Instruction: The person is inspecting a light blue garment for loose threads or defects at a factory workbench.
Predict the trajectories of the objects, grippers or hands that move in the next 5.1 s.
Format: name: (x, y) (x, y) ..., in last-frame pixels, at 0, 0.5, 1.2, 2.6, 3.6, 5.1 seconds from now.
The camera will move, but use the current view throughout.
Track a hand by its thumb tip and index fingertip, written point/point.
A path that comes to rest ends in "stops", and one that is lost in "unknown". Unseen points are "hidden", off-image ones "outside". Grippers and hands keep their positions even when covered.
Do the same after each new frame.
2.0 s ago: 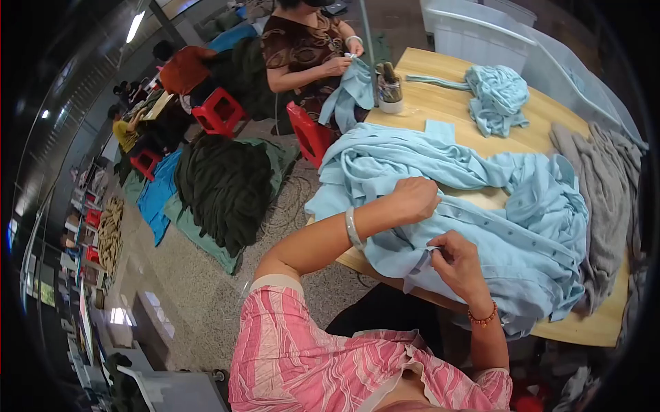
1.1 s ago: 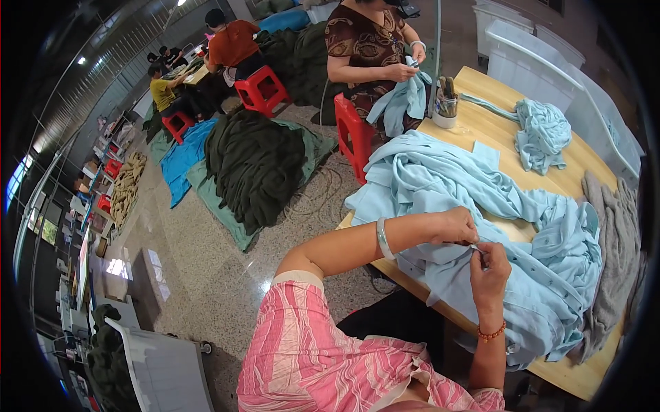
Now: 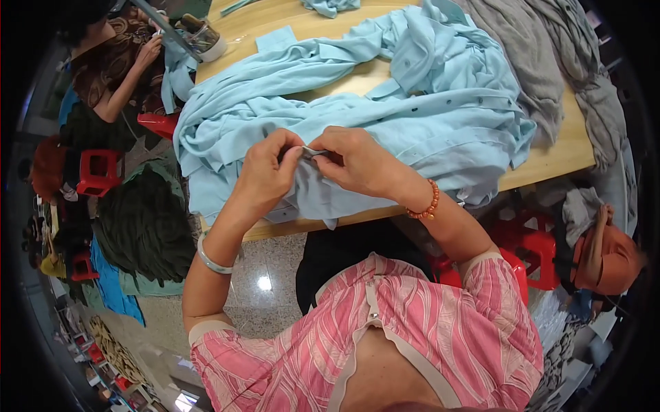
light blue buttoned cardigan: (356, 119) (373, 118) (372, 118) (378, 121) (371, 125) (383, 121)
left hand: (298, 150)/(298, 149) (300, 152)/(301, 153) (297, 150)/(298, 151) (298, 157)/(297, 157) (294, 154)/(297, 155) (332, 176)/(338, 150)
right hand: (319, 160)/(314, 150) (313, 156)/(311, 155) (311, 156)/(308, 154) (318, 164)/(313, 160) (316, 162)/(310, 157) (353, 163)/(352, 170)

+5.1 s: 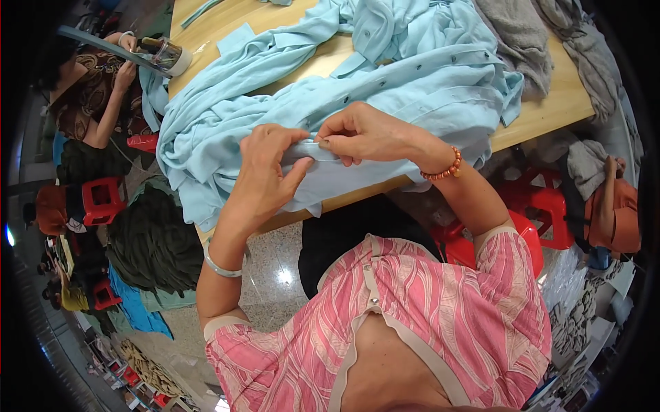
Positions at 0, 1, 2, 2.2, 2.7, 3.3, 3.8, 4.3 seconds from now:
light blue buttoned cardigan: (345, 98) (314, 117) (333, 110) (340, 108) (339, 100) (334, 79) (317, 86) (321, 92)
left hand: (304, 165)/(304, 137) (314, 158)/(311, 151) (306, 119)/(305, 120) (315, 123)/(315, 118) (319, 119)/(317, 112) (325, 106)/(326, 107) (328, 102)/(329, 113) (323, 125)/(322, 121)
right hand: (321, 148)/(324, 154) (326, 149)/(330, 146) (325, 156)/(324, 153) (331, 153)/(330, 149) (333, 144)/(332, 140) (341, 106)/(337, 101) (334, 111)/(329, 102) (332, 115)/(327, 111)

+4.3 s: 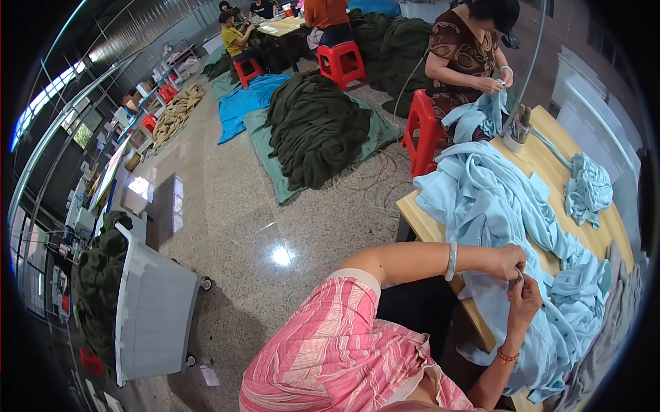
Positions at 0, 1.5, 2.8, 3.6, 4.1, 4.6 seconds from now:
light blue buttoned cardigan: (533, 268) (528, 276) (537, 301) (529, 301) (537, 300) (537, 290)
left hand: (513, 277)/(514, 275) (507, 272)/(505, 272) (506, 295)/(506, 291) (517, 292)/(518, 290) (517, 295)/(517, 292) (523, 301)/(520, 299)
right hand: (521, 280)/(521, 276) (510, 286)/(511, 286) (514, 306)/(519, 304) (518, 310)/(521, 309) (518, 310)/(521, 310) (525, 307)/(529, 302)

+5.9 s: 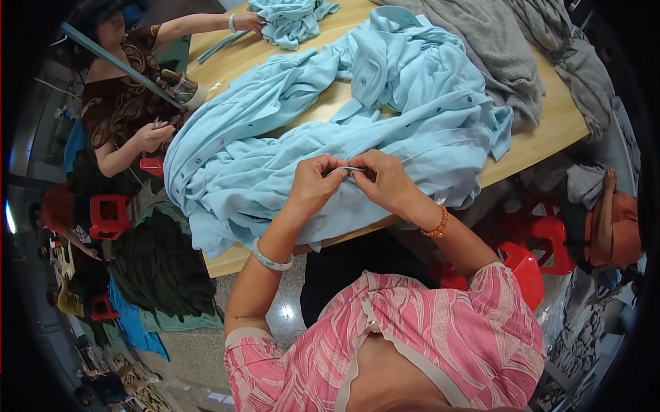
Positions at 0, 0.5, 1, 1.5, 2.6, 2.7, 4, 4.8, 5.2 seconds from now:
light blue buttoned cardigan: (351, 146) (354, 151) (357, 151) (364, 153) (367, 143) (367, 143) (339, 156) (332, 152) (326, 145)
left hand: (345, 170)/(347, 169) (349, 167)/(350, 165) (350, 169)/(351, 168) (337, 171)/(335, 160) (371, 175)/(366, 176) (371, 175)/(365, 176) (392, 153)/(387, 145) (386, 150)/(381, 149) (390, 152)/(386, 155)
right hand: (357, 172)/(354, 163) (366, 168)/(359, 162) (370, 169)/(364, 167) (390, 179)/(391, 170) (378, 168)/(381, 167) (378, 166)/(382, 167) (400, 167)/(401, 164) (398, 159)/(400, 156) (398, 152)/(396, 145)

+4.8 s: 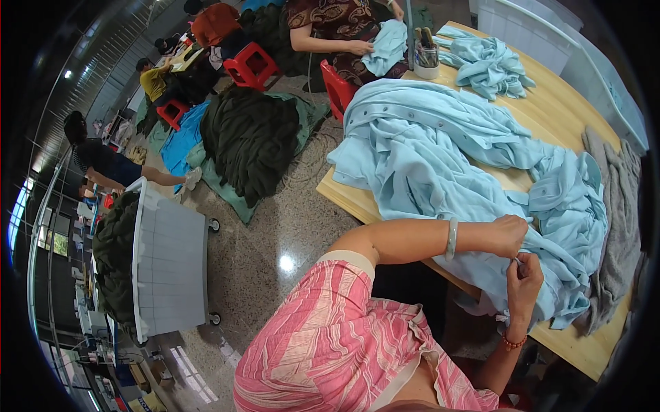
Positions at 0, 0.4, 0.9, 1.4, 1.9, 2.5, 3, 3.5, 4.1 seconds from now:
light blue buttoned cardigan: (485, 210) (487, 202) (487, 209) (482, 210) (507, 223) (527, 223) (503, 245) (499, 217) (490, 216)
left hand: (511, 246)/(509, 242) (514, 250)/(510, 250) (511, 248)/(513, 245) (506, 242)/(506, 241) (524, 260)/(533, 252) (515, 261)/(515, 254) (523, 234)/(526, 231) (528, 245)/(528, 245) (527, 254)/(529, 249)
right hand: (515, 260)/(519, 259) (520, 255)/(523, 251) (516, 258)/(520, 252) (511, 260)/(515, 257) (531, 267)/(533, 263) (525, 269)/(526, 268) (524, 271)/(528, 269) (528, 271)/(531, 272) (530, 272)/(533, 270)

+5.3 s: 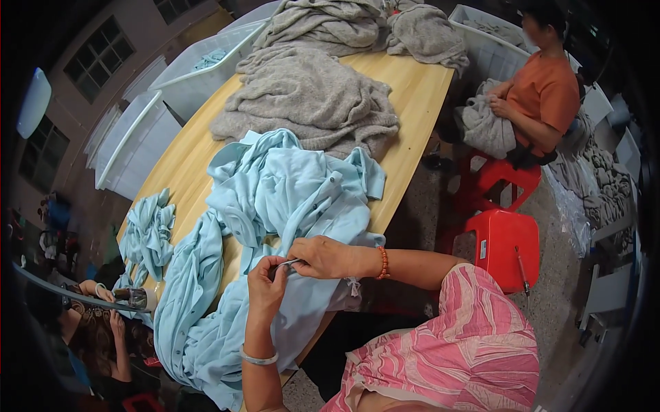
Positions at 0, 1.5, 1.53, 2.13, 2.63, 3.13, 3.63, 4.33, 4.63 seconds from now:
light blue buttoned cardigan: (294, 299) (306, 290) (306, 290) (303, 287) (295, 277) (291, 274) (289, 273) (291, 275) (286, 282)
left hand: (286, 266)/(285, 263) (304, 256)/(303, 249) (303, 256)/(302, 250) (308, 256)/(304, 255) (294, 246)/(290, 237) (307, 213)/(308, 206) (279, 217)/(276, 214) (299, 230)/(300, 234) (293, 229)/(297, 232)
right hand: (298, 267)/(297, 260) (315, 249)/(312, 245) (315, 249)/(312, 244) (314, 250)/(316, 247) (317, 246)/(313, 241) (321, 253)/(317, 249) (318, 252)/(314, 247) (311, 242)/(310, 235) (305, 239)/(301, 229)

